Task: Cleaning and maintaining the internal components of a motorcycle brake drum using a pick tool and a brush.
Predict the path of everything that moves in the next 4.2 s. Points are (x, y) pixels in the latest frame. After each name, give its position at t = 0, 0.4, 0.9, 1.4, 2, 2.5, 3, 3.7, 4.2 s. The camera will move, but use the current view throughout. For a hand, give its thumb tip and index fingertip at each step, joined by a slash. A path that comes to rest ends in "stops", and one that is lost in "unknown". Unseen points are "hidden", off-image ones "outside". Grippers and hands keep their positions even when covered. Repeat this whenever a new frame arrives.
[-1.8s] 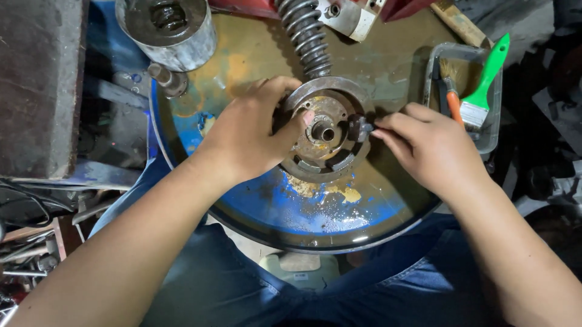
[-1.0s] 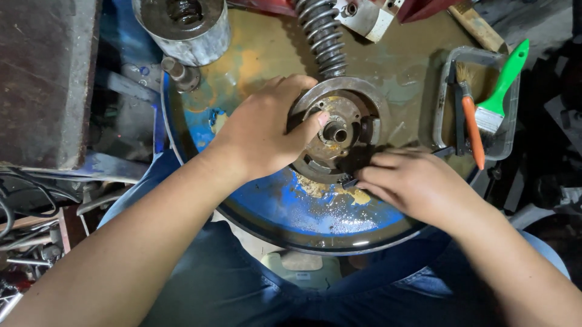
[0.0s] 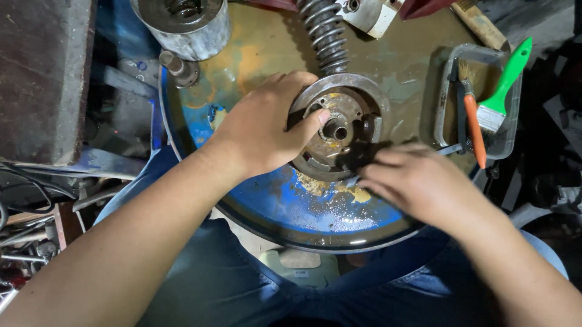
small black wire brush: (353, 182) (349, 184) (351, 179) (358, 176) (378, 164) (378, 160) (380, 161) (348, 185) (345, 186)
left hand: (324, 113)/(317, 93) (325, 113)/(317, 88) (326, 114)/(318, 83) (326, 116)/(317, 80) (329, 117)/(318, 77) (317, 91)/(321, 80) (321, 90)/(324, 91) (325, 96)/(322, 87) (328, 103)/(325, 92)
right hand: (359, 190)/(368, 184) (356, 190)/(365, 185) (356, 185)/(369, 181) (367, 184)/(369, 177) (388, 171)/(391, 162) (389, 169)/(389, 157) (391, 170)/(392, 159) (356, 194)/(359, 182) (351, 192)/(359, 185)

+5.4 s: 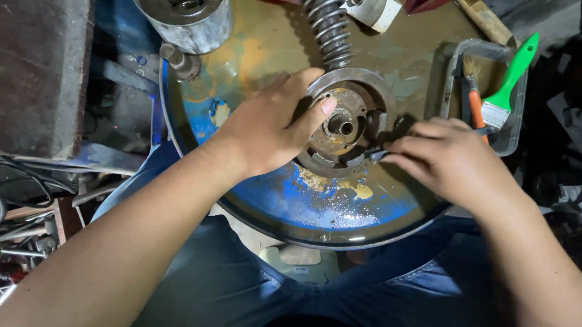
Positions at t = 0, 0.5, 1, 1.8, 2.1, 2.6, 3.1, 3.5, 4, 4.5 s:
small black wire brush: (379, 155) (381, 151) (378, 152) (355, 177) (374, 153) (382, 146) (379, 142) (371, 146) stops
left hand: (329, 103)/(319, 73) (327, 104)/(316, 72) (328, 102)/(317, 72) (330, 102)/(321, 78) (330, 102)/(319, 74) (329, 103)/(318, 71) (329, 105)/(317, 71) (329, 111)/(319, 72) (328, 112)/(315, 72) (302, 103)/(316, 76)
right hand: (387, 166)/(391, 153) (389, 162)/(393, 146) (386, 161)/(391, 150) (363, 187)/(367, 176) (381, 162)/(384, 154) (389, 155)/(395, 140) (385, 152)/(388, 135) (383, 151)/(380, 138) (393, 142)/(379, 137) (392, 139)/(380, 136)

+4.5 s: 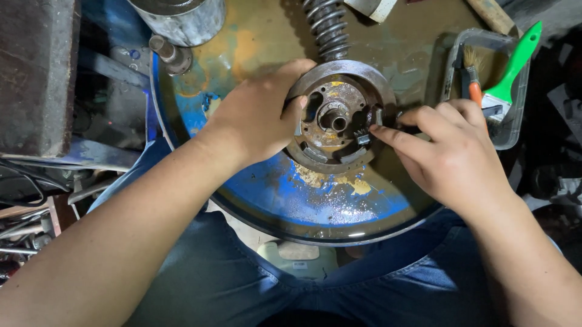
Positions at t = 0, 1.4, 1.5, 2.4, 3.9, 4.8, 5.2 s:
small black wire brush: (366, 139) (341, 146) (335, 148) (336, 145) (376, 137) (356, 164) (359, 171)
right hand: (392, 134)/(380, 131) (360, 146)/(350, 147) (352, 139)/(341, 148) (362, 152)/(345, 145) (390, 141)/(390, 135) (374, 177)/(369, 165) (375, 178)/(373, 169)

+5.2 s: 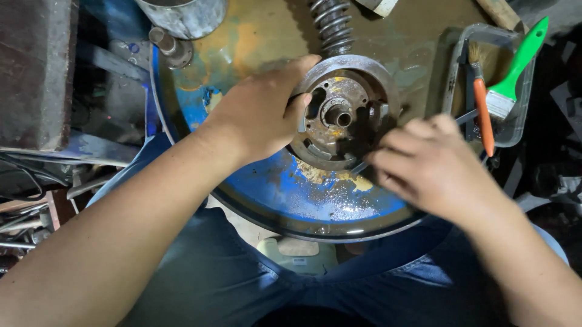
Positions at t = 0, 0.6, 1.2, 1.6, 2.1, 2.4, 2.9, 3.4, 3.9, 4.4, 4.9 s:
small black wire brush: (361, 167) (388, 129) (395, 124) (394, 125) (392, 126) (368, 156) (372, 153) (368, 155) (363, 161) stops
left hand: (306, 96)/(314, 56) (309, 97)/(314, 57) (319, 100)/(314, 58) (322, 96)/(319, 65) (311, 95)/(315, 62) (311, 95)/(314, 60) (311, 94)/(314, 63) (314, 97)/(312, 61) (310, 97)/(314, 62) stops
right hand: (377, 175)/(376, 166) (409, 136)/(406, 124) (418, 128)/(412, 117) (417, 126)/(409, 118) (416, 129)/(409, 119) (383, 159)/(379, 150) (391, 158)/(383, 145) (386, 164)/(381, 150) (383, 170)/(372, 157) (381, 174)/(370, 162) (376, 169)/(374, 161)

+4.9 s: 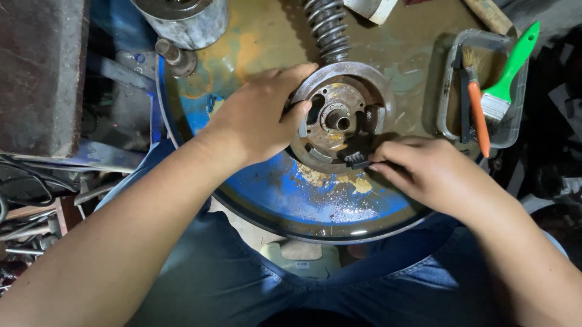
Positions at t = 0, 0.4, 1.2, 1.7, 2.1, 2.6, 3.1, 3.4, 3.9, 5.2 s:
small black wire brush: (363, 164) (361, 161) (373, 146) (360, 163) (353, 170) (365, 152) (377, 139) (369, 148) (367, 143) (386, 103)
right hand: (375, 172)/(372, 163) (370, 170)/(376, 164) (384, 157)/(390, 147) (369, 173)/(375, 166) (362, 181)/(365, 172) (373, 161)/(382, 155) (388, 149)/(396, 142) (379, 160)/(386, 153) (376, 150)/(380, 139) (398, 112)/(403, 108)

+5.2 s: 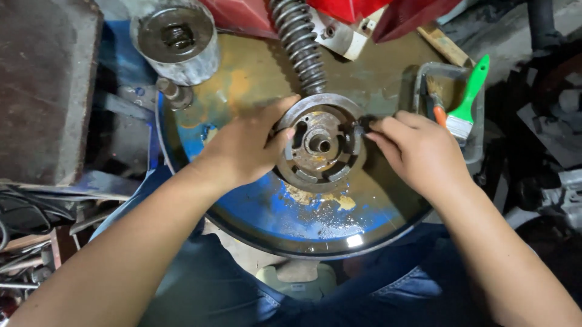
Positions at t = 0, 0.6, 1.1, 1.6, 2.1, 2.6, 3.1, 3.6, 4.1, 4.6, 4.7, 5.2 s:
small black wire brush: (362, 129) (357, 162) (357, 155) (471, 91) (444, 156) (446, 157) (436, 158) (423, 141) (421, 146) stops
orange-handled paintbrush: (439, 114) (439, 114) (439, 114) (439, 114) (439, 114) (439, 114) (439, 114) (439, 114) (444, 121) (484, 99) (485, 93) (504, 88)
left hand: (291, 136)/(294, 104) (288, 134)/(292, 103) (287, 132)/(288, 99) (285, 133)/(290, 99) (283, 133)/(289, 99) (282, 134)/(290, 99) (284, 135)/(287, 98) (283, 129)/(287, 92) (282, 134)/(289, 98) stops
right hand: (373, 137)/(378, 133) (366, 166)/(367, 164) (365, 163)/(360, 149) (466, 106)/(469, 101) (435, 132)/(425, 133) (438, 129)/(426, 122) (435, 141)/(424, 133) (418, 143)/(422, 125) (447, 148)/(452, 140) (509, 101)/(507, 88) (510, 84)/(514, 70) (512, 78)/(505, 87)

